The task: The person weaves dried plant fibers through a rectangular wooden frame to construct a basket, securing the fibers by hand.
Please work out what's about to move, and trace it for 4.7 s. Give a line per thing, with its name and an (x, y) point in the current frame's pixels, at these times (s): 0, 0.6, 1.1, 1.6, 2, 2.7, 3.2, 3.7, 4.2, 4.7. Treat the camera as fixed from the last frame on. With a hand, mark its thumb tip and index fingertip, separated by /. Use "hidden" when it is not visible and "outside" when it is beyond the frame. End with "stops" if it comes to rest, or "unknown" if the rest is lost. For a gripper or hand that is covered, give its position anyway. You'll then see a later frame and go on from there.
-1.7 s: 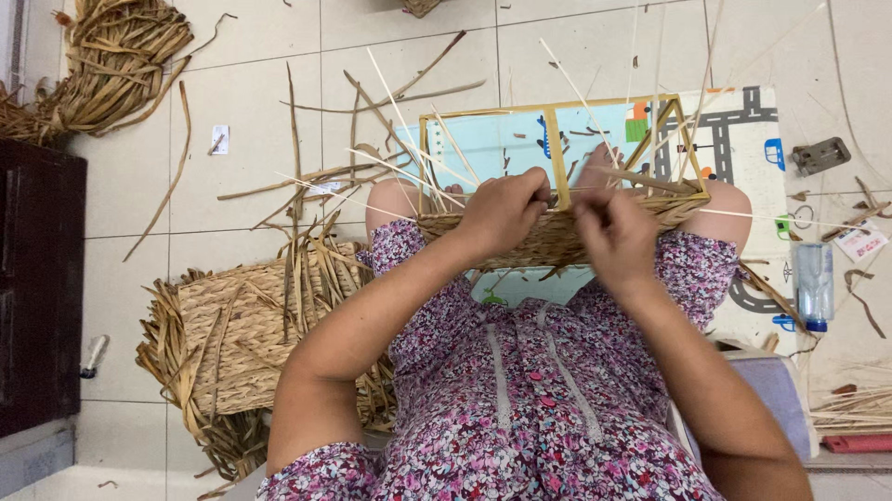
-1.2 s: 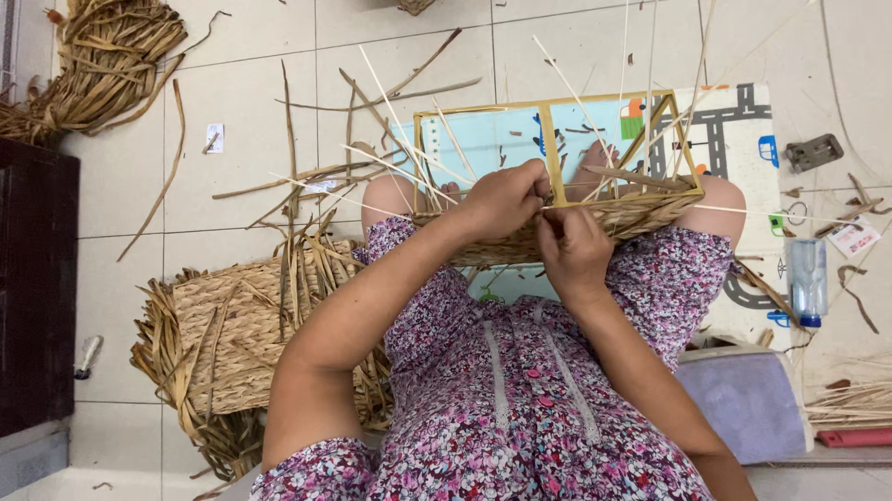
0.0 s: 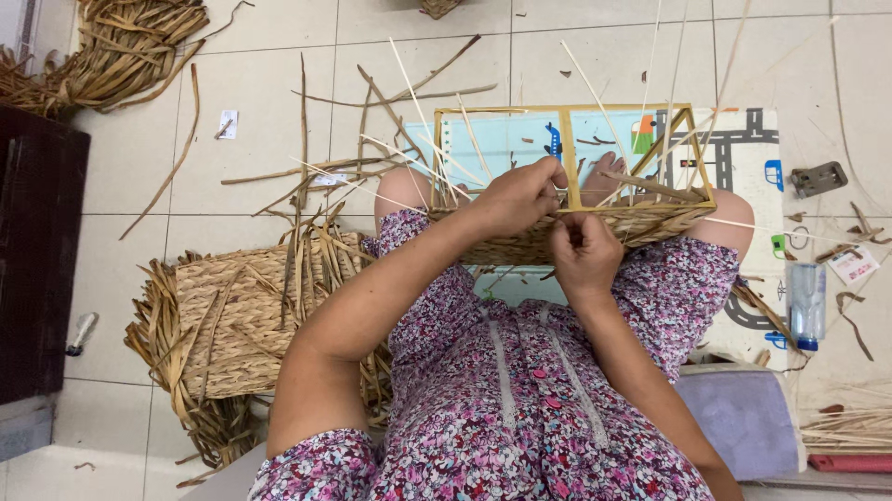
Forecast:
long dried fiber strand: hidden hidden hidden hidden hidden hidden hidden (388, 233) (587, 256) (595, 253)
left hand: (553, 203)/(557, 184) (556, 208)/(559, 190) (554, 204)/(555, 191) (543, 216)/(552, 204) (538, 223)/(546, 209) (368, 257)/(359, 237) (339, 240)/(338, 240) (444, 278)/(447, 270) (463, 227)/(466, 218) (555, 238)/(557, 232)
right hand: (559, 220)/(567, 223) (556, 225)/(563, 227) (562, 241)/(564, 244) (564, 233)/(556, 244) (573, 251)/(566, 264) (534, 290)/(529, 296) (527, 303)/(524, 306) (467, 306)/(458, 280) (746, 308)/(746, 306) (594, 259)/(593, 247)

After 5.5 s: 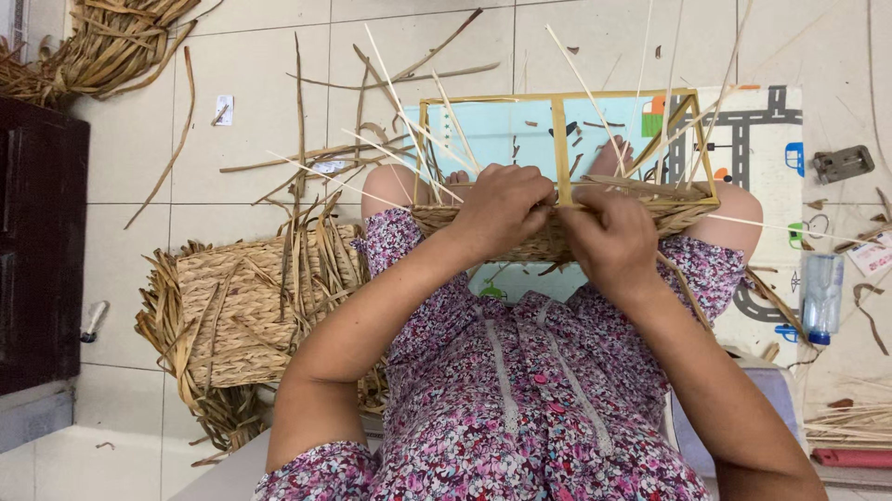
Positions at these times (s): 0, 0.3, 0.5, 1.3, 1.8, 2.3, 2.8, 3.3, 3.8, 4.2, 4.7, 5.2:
long dried fiber strand: (669, 264) (668, 260) (665, 256) (662, 262) (674, 264) (672, 251) (675, 252) (635, 230) (601, 247) (595, 87) (533, 174) (548, 140)
left hand: (546, 212)/(546, 201) (545, 210)/(551, 200) (546, 210)/(549, 202) (559, 200)/(554, 193) (565, 206)/(554, 205) (561, 203)/(548, 204) (561, 203)/(550, 204) (567, 205)/(561, 201) (560, 211)/(561, 205) (558, 208)/(553, 203) (561, 209)/(562, 197) (560, 200)/(564, 194)
right hand: (567, 222)/(565, 210) (565, 236)/(551, 226) (564, 233)/(553, 225) (570, 245)/(561, 214) (564, 232)/(572, 219) (558, 222)/(571, 219) (565, 227)/(569, 231) (622, 232)/(630, 227) (585, 213)/(570, 202) (604, 23)/outside (547, 172)/(547, 170) (583, 139)/(590, 98)

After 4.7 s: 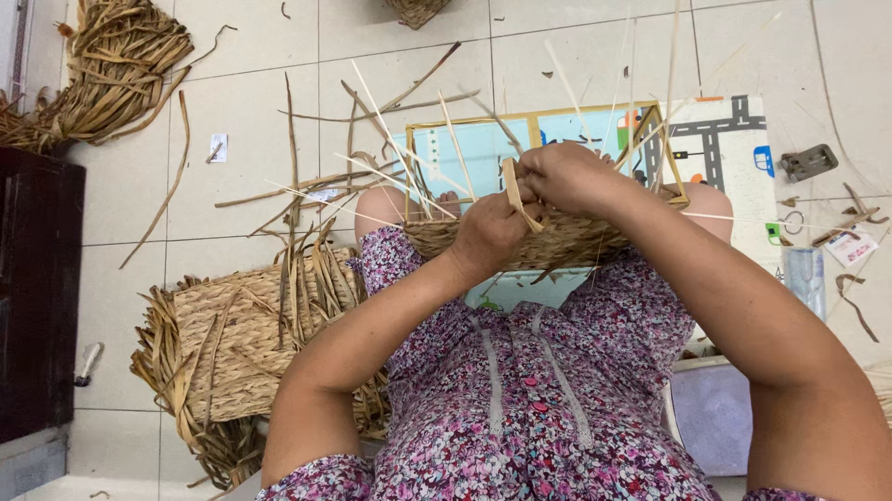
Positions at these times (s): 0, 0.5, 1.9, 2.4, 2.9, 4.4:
long dried fiber strand: (513, 188) (525, 155) (551, 302) (605, 298) (723, 260) (590, 344)
left hand: (540, 220)/(540, 208) (540, 211)/(543, 205) (544, 209)/(532, 206) (541, 218)/(542, 208) (540, 221)/(553, 208) (548, 213)/(559, 208)
right hand: (526, 185)/(526, 183) (556, 153)/(560, 114) (549, 265)/(542, 251) (631, 330)/(614, 321) (879, 294)/(862, 301) (578, 253)/(572, 236)

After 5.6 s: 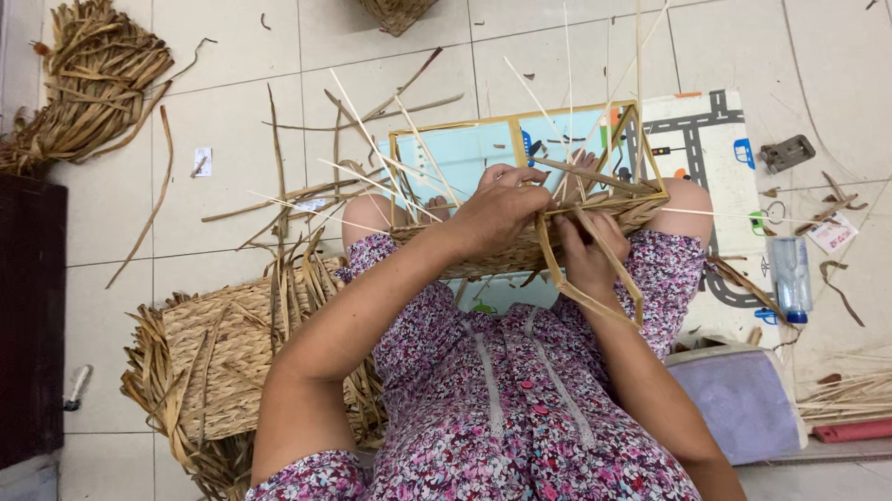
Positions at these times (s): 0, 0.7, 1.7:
long dried fiber strand: (592, 303) (558, 223) (604, 276)
right hand: (559, 223)/(568, 213) (542, 244)/(546, 243) (606, 290)/(598, 307)

